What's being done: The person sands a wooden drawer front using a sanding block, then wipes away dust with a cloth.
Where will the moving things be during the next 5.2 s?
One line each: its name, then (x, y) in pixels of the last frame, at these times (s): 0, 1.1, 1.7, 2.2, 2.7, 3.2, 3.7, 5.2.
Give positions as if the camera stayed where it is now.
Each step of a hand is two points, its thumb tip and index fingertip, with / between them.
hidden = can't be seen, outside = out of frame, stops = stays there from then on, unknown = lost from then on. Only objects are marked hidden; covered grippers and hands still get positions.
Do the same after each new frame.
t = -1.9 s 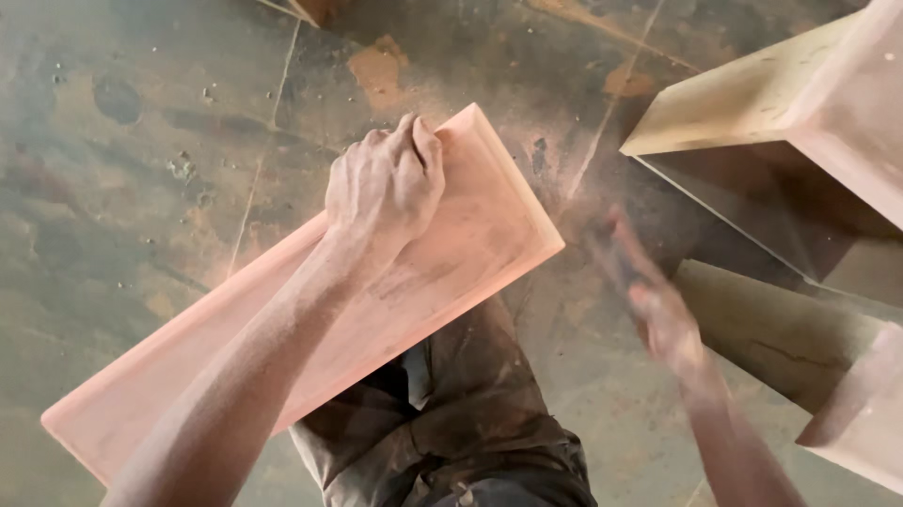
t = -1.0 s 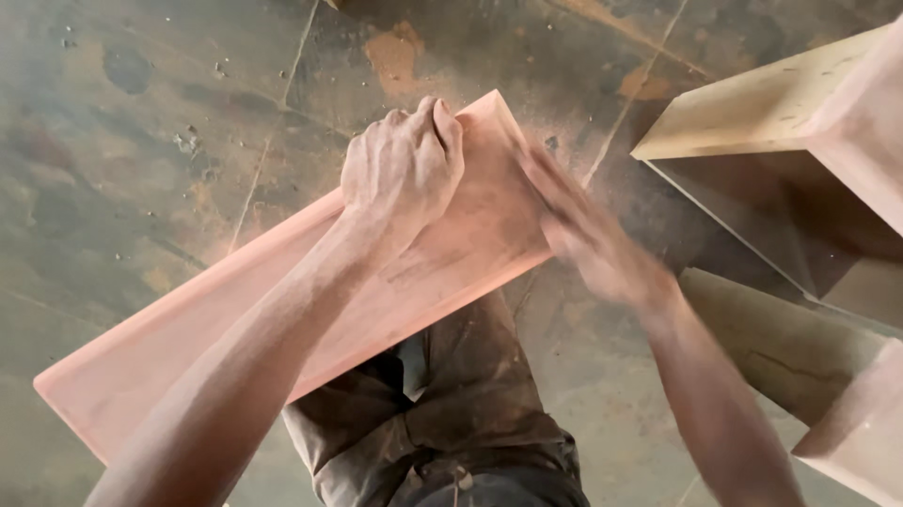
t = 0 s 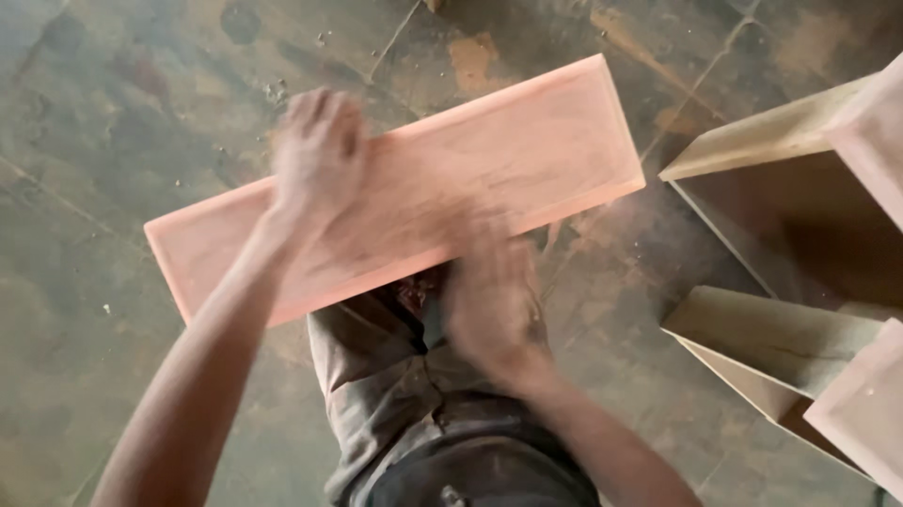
wooden drawer with pink front: (398, 194) (382, 191) (409, 177) (410, 133) (404, 134) (397, 136) (410, 131) (400, 139)
gray sanding block: hidden (476, 225) (341, 269) (390, 213) (604, 150) (542, 158) (349, 205) hidden
left hand: (360, 116)/(350, 100) (196, 204)/(189, 193) (162, 186)/(161, 182) (155, 169)/(164, 157) unknown
right hand: (450, 273)/(457, 217) (476, 214)/(447, 197) (340, 279)/(287, 285) (383, 252)/(353, 226) (572, 180)/(574, 145) (498, 196)/(488, 159) (347, 268)/(315, 231) (533, 178)/(561, 141)

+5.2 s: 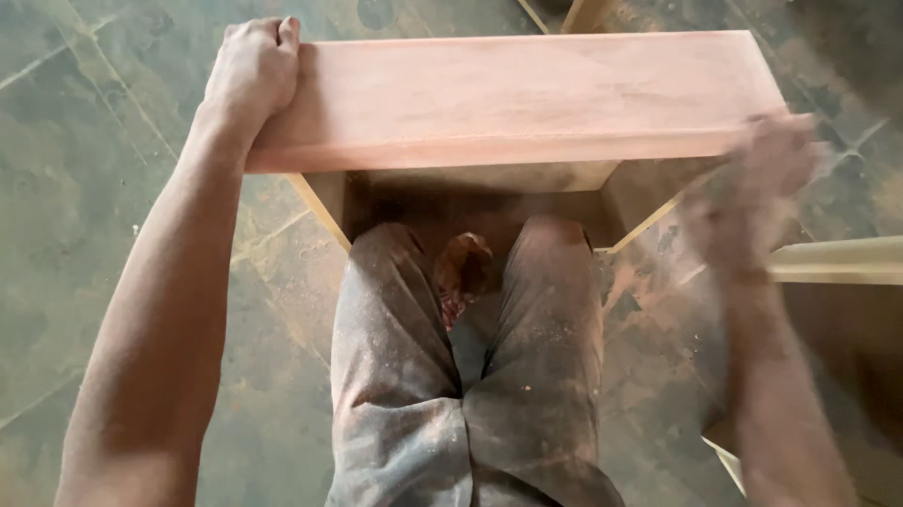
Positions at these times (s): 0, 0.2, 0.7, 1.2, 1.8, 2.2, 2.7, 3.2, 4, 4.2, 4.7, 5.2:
gray sanding block: hidden hidden hidden (710, 134) (764, 127) (762, 120) (758, 101) (774, 97) (658, 131) (804, 116) (744, 145) (680, 125)
left hand: (287, 16)/(289, 32) (290, 8)/(290, 30) (286, 12)/(289, 31) (289, 10)/(289, 29) (294, 9)/(291, 31) outside/(296, 18) outside/(298, 14) (298, 2)/(298, 22) (302, 11)/(301, 32) (300, 15)/(296, 34) (295, 6)/(292, 26) (289, 5)/(288, 29)
right hand: (642, 173)/(700, 124) (440, 214)/(474, 139) (634, 167)/(679, 106) (632, 175)/(671, 126) (660, 169)/(713, 123) (662, 158)/(722, 124) (706, 122)/(782, 95) (720, 113)/(776, 88) (643, 140)/(711, 95) (724, 118)/(788, 97) (633, 185)/(694, 133) (597, 175)/(627, 112)

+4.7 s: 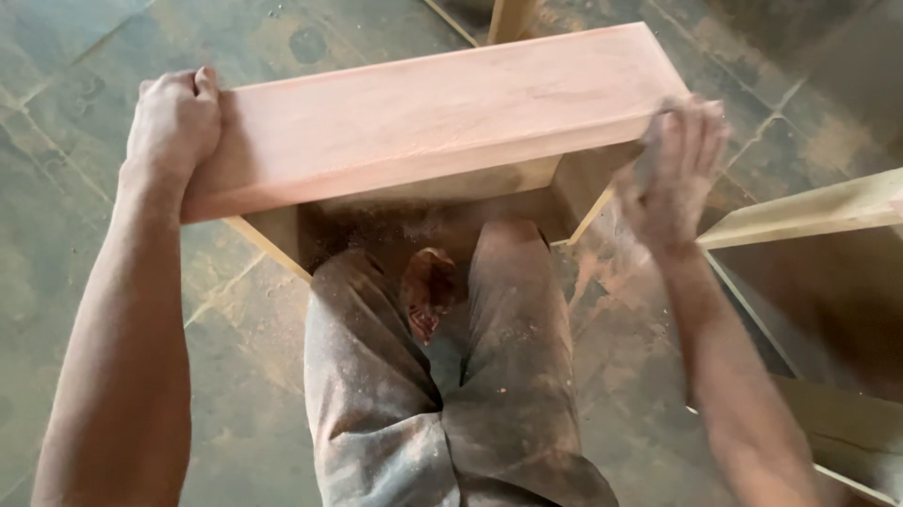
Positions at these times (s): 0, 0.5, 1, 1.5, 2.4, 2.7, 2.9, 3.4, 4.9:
wooden drawer with pink front: (437, 127) (441, 117) (443, 116) (451, 118) (462, 156) (477, 169) (486, 188) (503, 159) (491, 156)
gray sanding block: (660, 130) (596, 120) (434, 160) (331, 191) (443, 215) (453, 234) (309, 267) (361, 240) (484, 229)
left hand: (200, 65)/(205, 83) (194, 65)/(202, 87) (195, 65)/(204, 85) (203, 71)/(211, 91) (211, 135)/(206, 113) (225, 146)/(223, 133) (222, 167)/(226, 149) (326, 266)/(316, 245) (315, 252)/(308, 224)
right hand: (569, 182)/(612, 125) (530, 179)/(544, 116) (399, 220)/(387, 173) (317, 254)/(289, 198) (387, 249)/(372, 221) (393, 286)/(397, 239) (282, 312)/(250, 278) (337, 293)/(306, 252) (382, 297)/(403, 234)

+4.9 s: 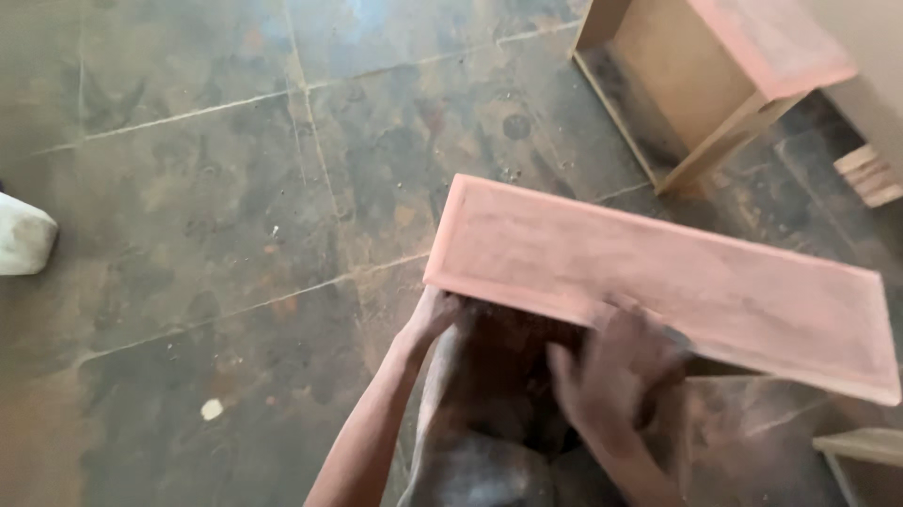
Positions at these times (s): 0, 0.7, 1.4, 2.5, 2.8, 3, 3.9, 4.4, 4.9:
wooden drawer with pink front: (656, 284) (670, 277) (676, 272) (661, 284) (668, 283) (664, 286) (668, 287) (663, 294) (671, 285)
gray sanding block: (660, 335) (498, 269) (481, 263) (521, 298) (560, 313) (504, 301) (494, 297) (486, 301) (483, 285)
left hand: (468, 293)/(472, 270) (466, 284)/(475, 263) (465, 282)/(472, 261) (463, 287)/(474, 269) (464, 295)/(470, 268) (459, 296)/(473, 272) (465, 294)/(473, 277) (469, 297)/(479, 286) (469, 296)/(480, 288)
right hand: (536, 350)/(587, 307) (431, 310)/(456, 260) (436, 317)/(444, 270) (463, 334)/(473, 290) (482, 340)/(500, 297) (469, 333)/(461, 301) (463, 321)/(440, 286) (440, 340)/(440, 292) (440, 336)/(446, 284)

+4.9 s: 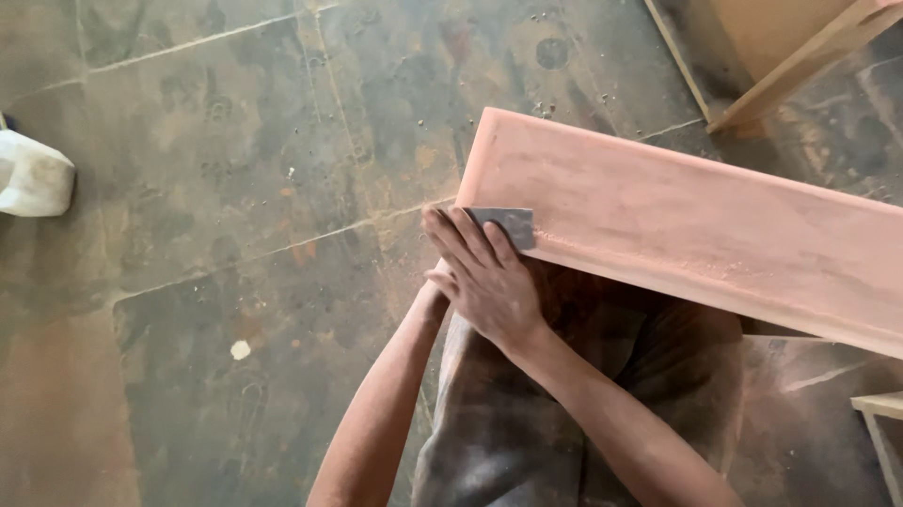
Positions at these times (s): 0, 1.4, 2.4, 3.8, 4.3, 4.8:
wooden drawer with pink front: (698, 228) (691, 230) (687, 240) (694, 264) (689, 237) (688, 235)
gray sanding block: (499, 228) (534, 232) (591, 262) (534, 268) (627, 278) (667, 291)
right hand: (454, 281)/(460, 227) (473, 279)/(467, 231) (497, 303)/(501, 254) (467, 298)/(476, 252) (518, 290)/(545, 257) (577, 283)/(598, 256)

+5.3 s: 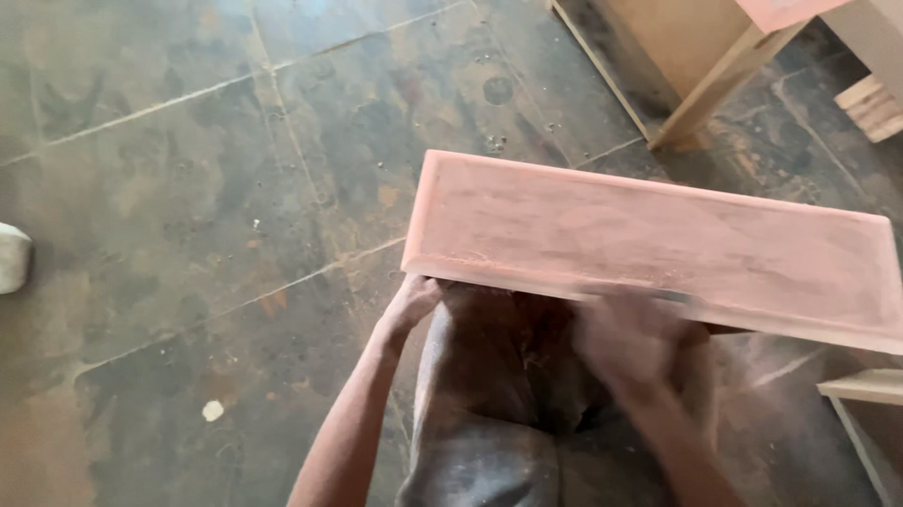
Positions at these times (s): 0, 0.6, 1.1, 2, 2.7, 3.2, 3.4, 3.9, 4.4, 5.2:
wooden drawer with pink front: (652, 246) (645, 240) (641, 242) (637, 238) (639, 208) (621, 216) (626, 210) (633, 214) (646, 225) (648, 212)
gray sanding block: (652, 297) (438, 250) (843, 317) (472, 133) (443, 198) (458, 115) (440, 209) (462, 112) (450, 196) (470, 164)
left hand: (447, 270)/(456, 259) (444, 266)/(450, 260) (452, 266)/(459, 255) (480, 253)/(460, 204) (494, 263)/(458, 209) (498, 261)/(461, 210) (499, 261)/(464, 211) (505, 259)/(477, 214) (496, 255)/(464, 220) (497, 258)/(468, 218)
right hand: (573, 310)/(567, 278) (407, 298)/(390, 251) (733, 338)/(776, 291) (467, 224)/(424, 200) (464, 243)/(433, 234) (455, 203)/(437, 194) (452, 253)/(429, 238) (465, 209)/(430, 192) (462, 225)/(430, 207) (473, 249)/(436, 221)

